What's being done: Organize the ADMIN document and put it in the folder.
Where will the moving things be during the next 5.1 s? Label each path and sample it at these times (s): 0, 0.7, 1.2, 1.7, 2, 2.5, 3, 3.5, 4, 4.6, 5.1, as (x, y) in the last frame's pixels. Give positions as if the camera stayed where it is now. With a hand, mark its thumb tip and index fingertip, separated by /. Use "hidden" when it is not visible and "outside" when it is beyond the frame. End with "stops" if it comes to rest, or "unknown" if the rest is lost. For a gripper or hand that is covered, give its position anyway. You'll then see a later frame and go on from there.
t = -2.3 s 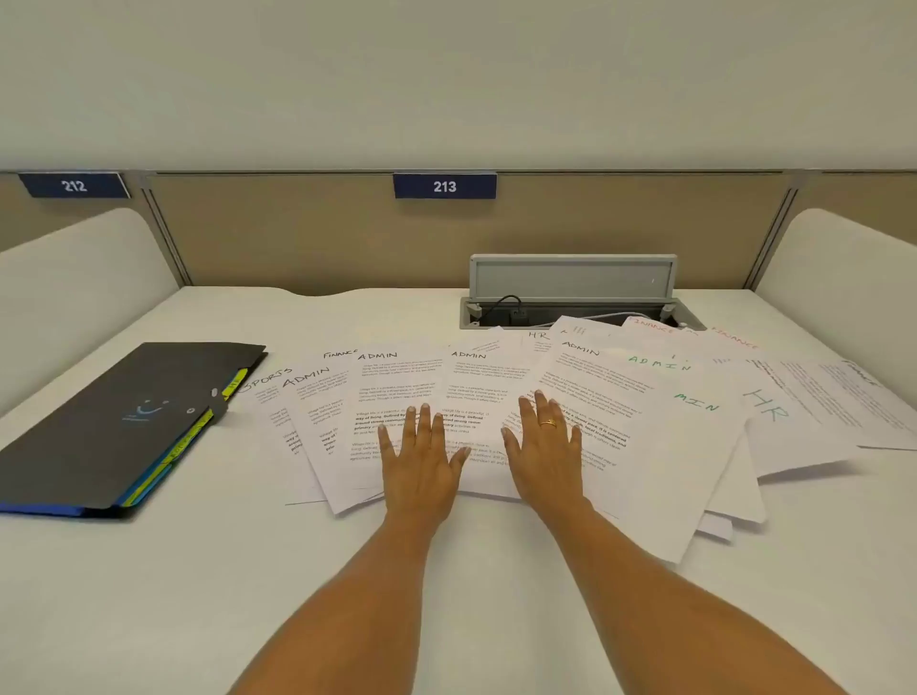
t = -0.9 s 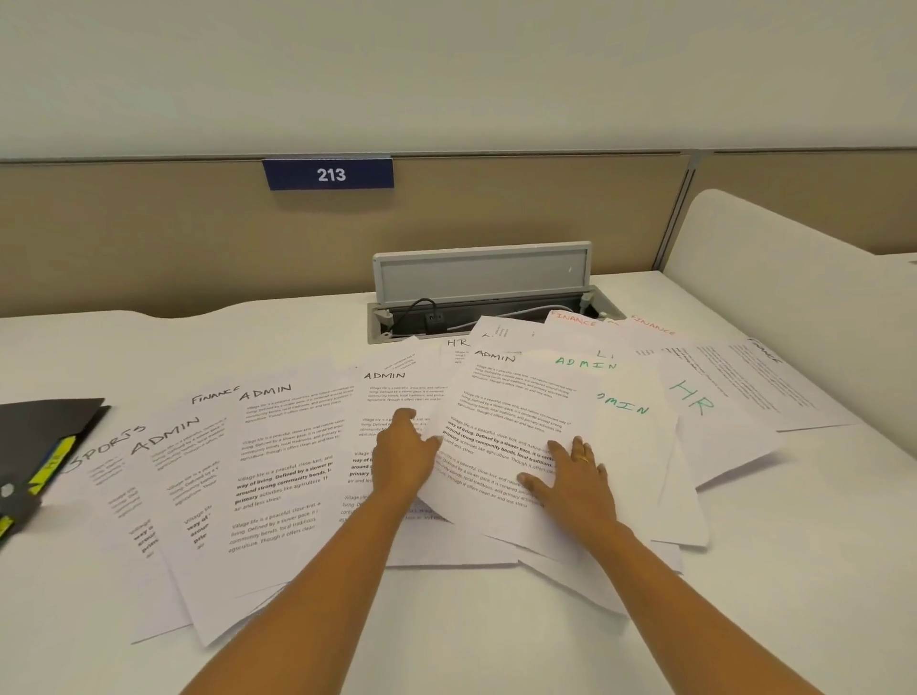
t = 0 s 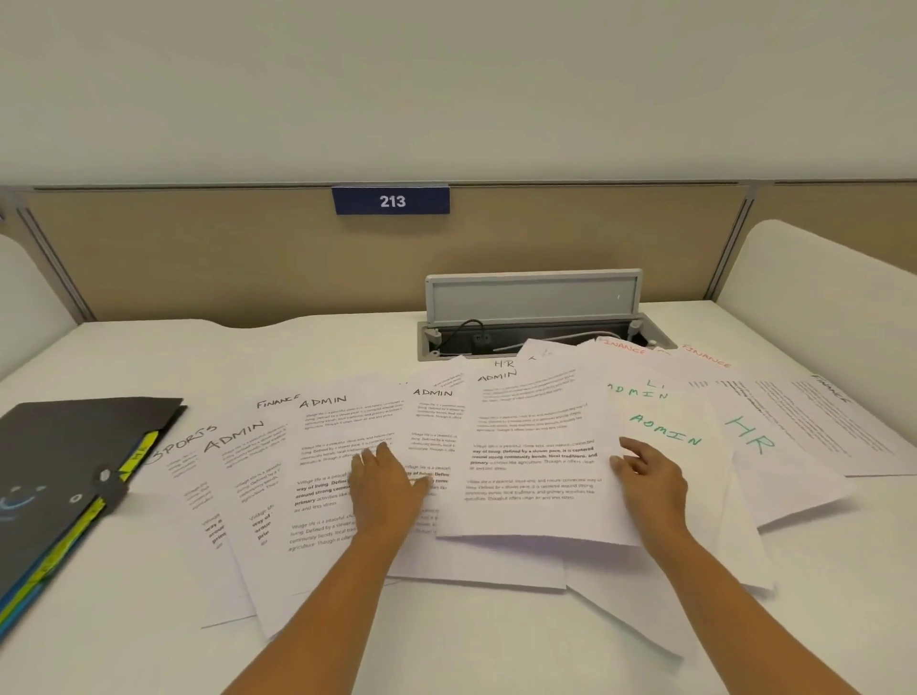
printed ADMIN sheet: (533, 447) (534, 454) (496, 451) (463, 454) (458, 447) (456, 451) (457, 450) (444, 440) (415, 437) (423, 429) (430, 429)
printed ADMIN sheet: (436, 459) (431, 466) (405, 451) (380, 462) (375, 463) (374, 464) (376, 466) (365, 464) (336, 442) (340, 460) (348, 460)
printed ADMIN sheet: (341, 470) (341, 470) (341, 470) (341, 470) (341, 470) (341, 470) (336, 482) (331, 471) (315, 446) (320, 476) (329, 475)
printed ADMIN sheet: (258, 502) (258, 502) (258, 502) (258, 502) (258, 502) (258, 502) (258, 502) (258, 502) (258, 502) (258, 502) (274, 488)
left hand: (428, 472)/(376, 443) (417, 478)/(366, 439) (391, 460)/(395, 444) (343, 455)/(348, 444) (322, 479)/(246, 472) (331, 485)/(281, 486) (333, 491)/(281, 482) (313, 472)/(298, 459) (328, 452)/(335, 440) (306, 494)/(207, 479) (296, 501)/(192, 462)
right hand: (618, 457)/(621, 439) (611, 466)/(614, 448) (565, 460)/(568, 448) (517, 460)/(530, 429) (509, 454)/(523, 424) (503, 453)/(515, 427) (506, 452)/(515, 427) (495, 448)/(497, 428) (474, 437)/(475, 420) (476, 435)/(477, 412) (484, 437)/(486, 414)

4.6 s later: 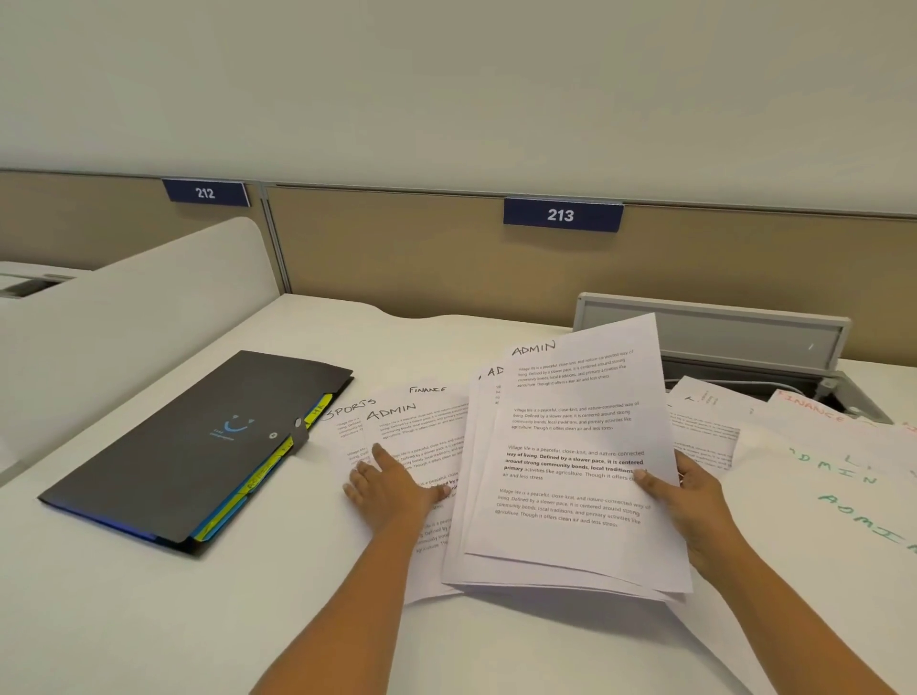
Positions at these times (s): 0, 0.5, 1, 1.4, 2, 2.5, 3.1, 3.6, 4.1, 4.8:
printed ADMIN sheet: (580, 451) (588, 453) (589, 450) (588, 445) (591, 464) (599, 445) (590, 441) (591, 448) (591, 445) (575, 423)
printed ADMIN sheet: (479, 459) (487, 461) (485, 462) (480, 436) (488, 451) hidden hidden hidden hidden hidden
printed ADMIN sheet: (463, 470) (471, 471) (471, 469) (462, 442) (475, 455) hidden hidden hidden hidden hidden
printed ADMIN sheet: (423, 466) (432, 471) (437, 478) (451, 451) (477, 470) (499, 426) hidden hidden hidden hidden
left hand: (447, 483)/(369, 446) (438, 487)/(361, 429) (389, 458)/(386, 446) (429, 433)/(422, 416) (457, 420)/(474, 425) (518, 441)/(510, 422) (538, 457)/(533, 417) (542, 475)/(534, 435) (545, 477)/(530, 449) (517, 463)/(515, 453)
right hand: (630, 471)/(633, 447) (639, 475)/(644, 451) (639, 470)/(643, 446) (636, 462)/(636, 442) (637, 489)/(630, 462) (665, 497)/(637, 454) (642, 491)/(636, 456) (640, 491)/(631, 454) (629, 494)/(629, 460) (626, 461)/(621, 455)

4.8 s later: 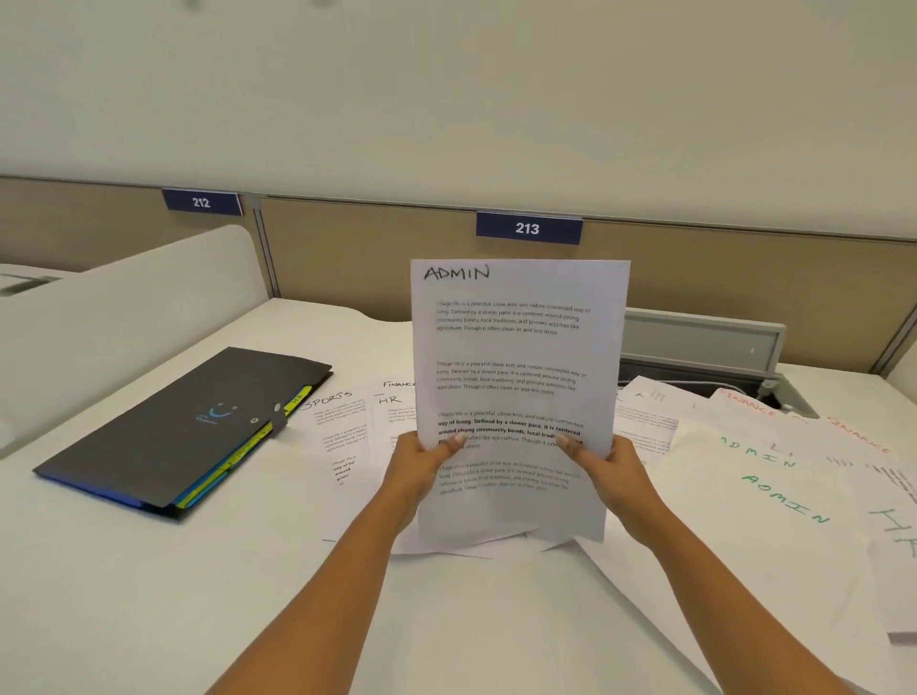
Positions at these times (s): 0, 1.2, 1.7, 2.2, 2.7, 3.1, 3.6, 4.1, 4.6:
printed ADMIN sheet: (516, 401) (358, 421) (344, 422) (348, 411) (303, 410) (326, 350) (276, 413) (244, 427) (241, 435)
black smiley-face expanding folder: (193, 423) (193, 423) (185, 423) (181, 422) (169, 414) stops
left hand: (466, 435)/(465, 428) (243, 450)/(211, 433) (227, 446)/(218, 439) (197, 446)/(219, 434) (182, 405)/(190, 410) (177, 397)/(184, 407) (181, 400)/(175, 412) (176, 425)/(217, 378) (175, 424)/(222, 379)
right hand: (556, 432)/(554, 428) (385, 434)/(391, 425) (367, 430)/(372, 423) (373, 425)/(374, 418) (336, 415)/(330, 402) (359, 370)/(358, 375) (315, 418)/(310, 402) (254, 430)/(278, 413) (280, 480)/(263, 461)

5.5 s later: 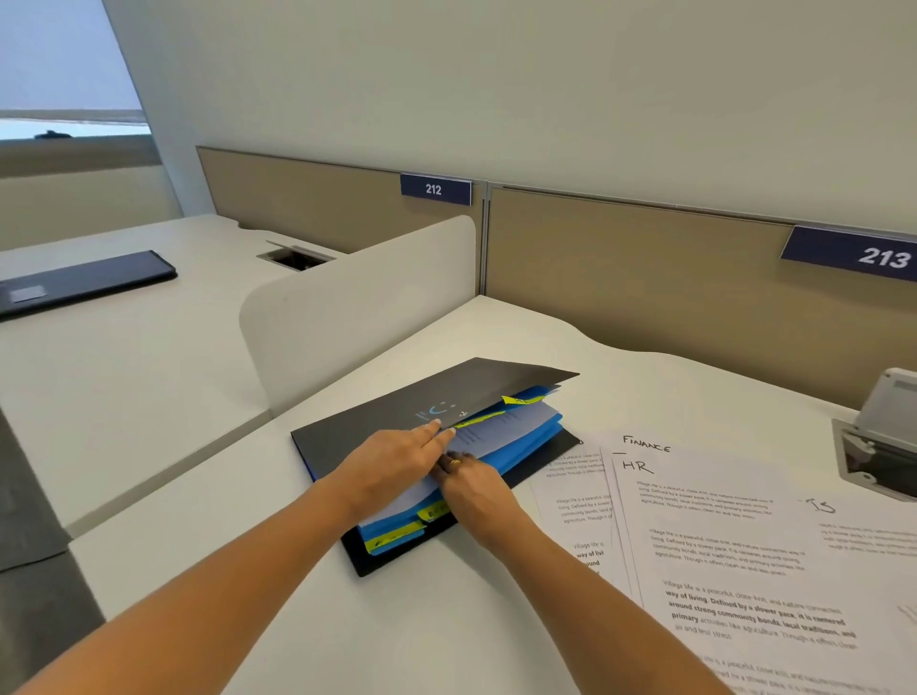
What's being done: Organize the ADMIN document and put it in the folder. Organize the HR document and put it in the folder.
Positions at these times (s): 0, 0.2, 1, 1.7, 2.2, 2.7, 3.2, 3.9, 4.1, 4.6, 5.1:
black smiley-face expanding folder: (423, 437) (422, 439) (427, 439) (399, 434) (426, 441) stops
printed HR sheet: (738, 588) (738, 588) (738, 588) (738, 588) (738, 588) (738, 588) (741, 628) (822, 619) (827, 618) (883, 628) (881, 643)
printed FINANCE sheet: hidden hidden hidden hidden hidden (634, 468) (634, 468) (730, 555) (769, 570) outside outside
left hand: (386, 501)/(430, 447) (384, 519)/(428, 465) (423, 559)/(456, 505) (434, 479)/(456, 452) (550, 538)/(546, 508) (653, 626)/(622, 566) (669, 634)/(621, 562) (683, 579)/(638, 525) (677, 565)/(650, 515) (651, 578)/(634, 530) (700, 588)/(677, 552)
right hand: (445, 474)/(436, 450) (459, 478)/(464, 435) (494, 486)/(507, 460) (547, 511)/(556, 474) (704, 587)/(716, 555) (788, 672)/(795, 641) (840, 687)/(900, 641) outside outside outside outside

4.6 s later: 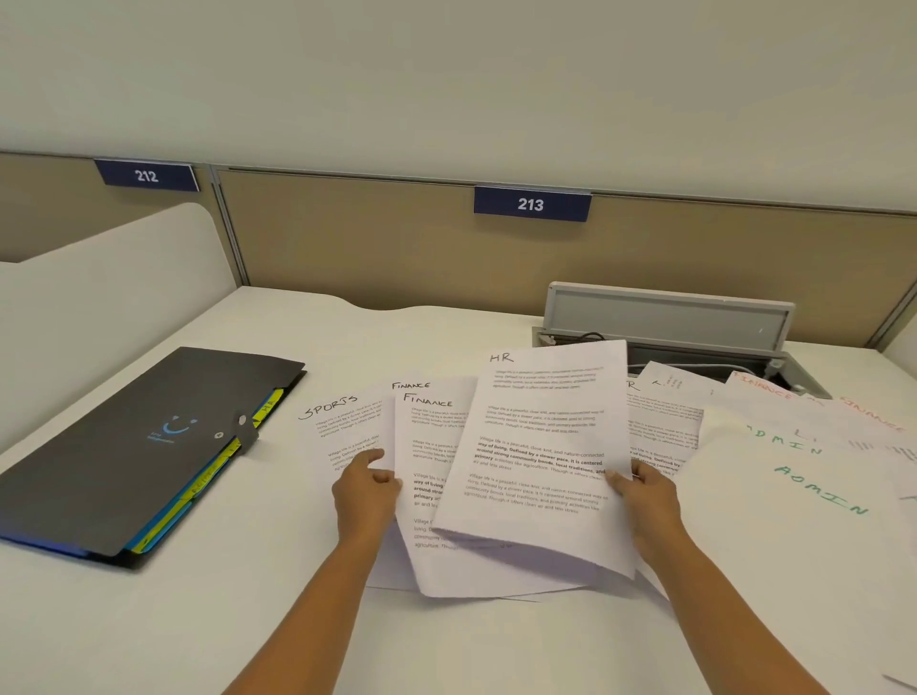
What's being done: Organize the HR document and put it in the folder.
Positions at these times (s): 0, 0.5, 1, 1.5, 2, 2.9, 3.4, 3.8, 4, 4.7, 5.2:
printed HR sheet: (545, 451) (542, 461) (490, 480) (466, 464) (483, 463) (442, 468) (414, 409) (388, 385) (385, 392) (400, 401) (407, 402)
printed HR sheet: (663, 433) (663, 433) (663, 433) (644, 452) (641, 457) (527, 475) (494, 433) (463, 410) (461, 413) (480, 418) (486, 421)
printed HR sheet: hidden hidden hidden (683, 390) (683, 390) (683, 390) (644, 439) (623, 436) (621, 432) (591, 434) (595, 436)
left hand: (395, 481)/(381, 451) (425, 473)/(413, 455) (433, 477)/(435, 457) (414, 467)/(413, 445) (429, 464)/(428, 446) (464, 468)/(454, 450) (417, 452)/(411, 401) (399, 430)/(394, 387) (401, 434)/(396, 391) (412, 439)/(407, 399) (421, 440)/(413, 398)
right hand: (600, 472)/(599, 463) (600, 483)/(600, 472) (582, 481)/(574, 480) (600, 499)/(631, 482) (615, 556)/(632, 518) (483, 510)/(483, 486) (581, 462)/(593, 438) (566, 490)/(584, 445) (562, 501)/(575, 445) (595, 453)/(588, 429) (603, 444)/(652, 431)

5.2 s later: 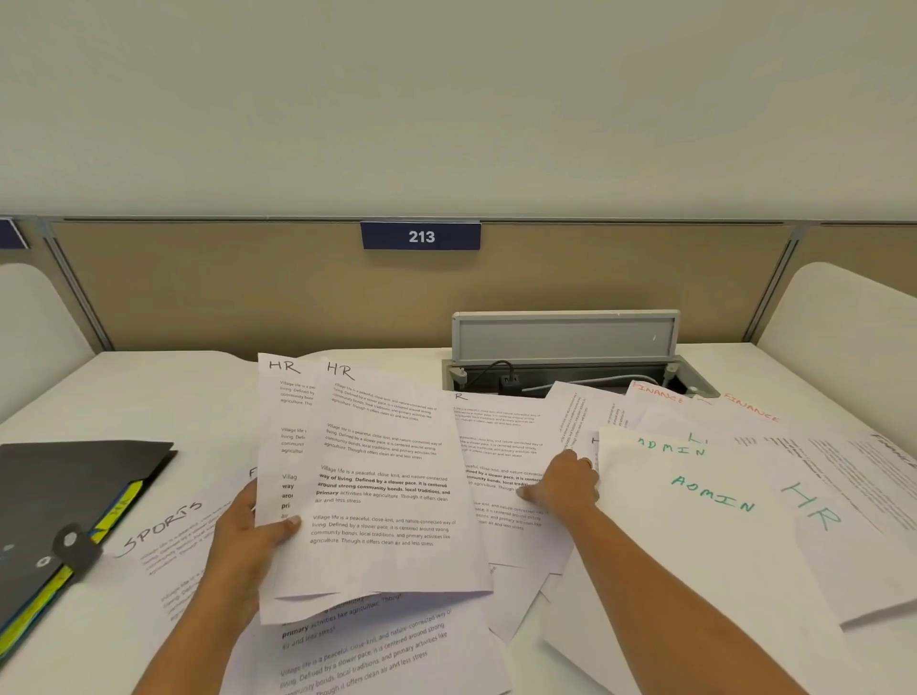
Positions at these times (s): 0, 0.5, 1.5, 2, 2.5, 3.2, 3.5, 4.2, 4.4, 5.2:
printed HR sheet: (287, 480) (272, 483) (298, 456) (304, 480) (322, 455) (350, 451) (349, 455) (340, 474) (300, 480) (288, 455)
printed HR sheet: (390, 480) (377, 477) (342, 389) (351, 419) (362, 401) (389, 397) (387, 395) (376, 378) (342, 389) (319, 343)
printed HR sheet: (509, 476) (502, 464) (433, 470) (432, 484) (436, 473) (463, 478) (464, 477) (421, 358) (383, 357) (360, 296)
printed HR sheet: hidden hidden hidden (594, 464) (594, 464) (630, 473) (610, 485) (470, 499) (446, 494) (427, 449)
sheet with green ADMIN lettering: (702, 570) (702, 570) (702, 570) (702, 570) (720, 592) (750, 626) stops
left hand: (305, 526)/(295, 474) (296, 528)/(285, 480) (322, 525)/(310, 471) (336, 539)/(332, 488) (353, 522)/(339, 473) (381, 521)/(370, 475) (379, 519)/(368, 471) (375, 528)/(360, 485) (347, 533)/(332, 488) (297, 470)/(318, 452)
right hand: (518, 483)/(564, 460) (549, 438)/(552, 441) (512, 459)/(510, 463) (482, 473)/(487, 459) (578, 494)/(599, 474) (578, 493)/(601, 480) (596, 457)/(587, 457) (388, 440)/(391, 417) (421, 438)/(407, 414) (489, 458)/(486, 439)

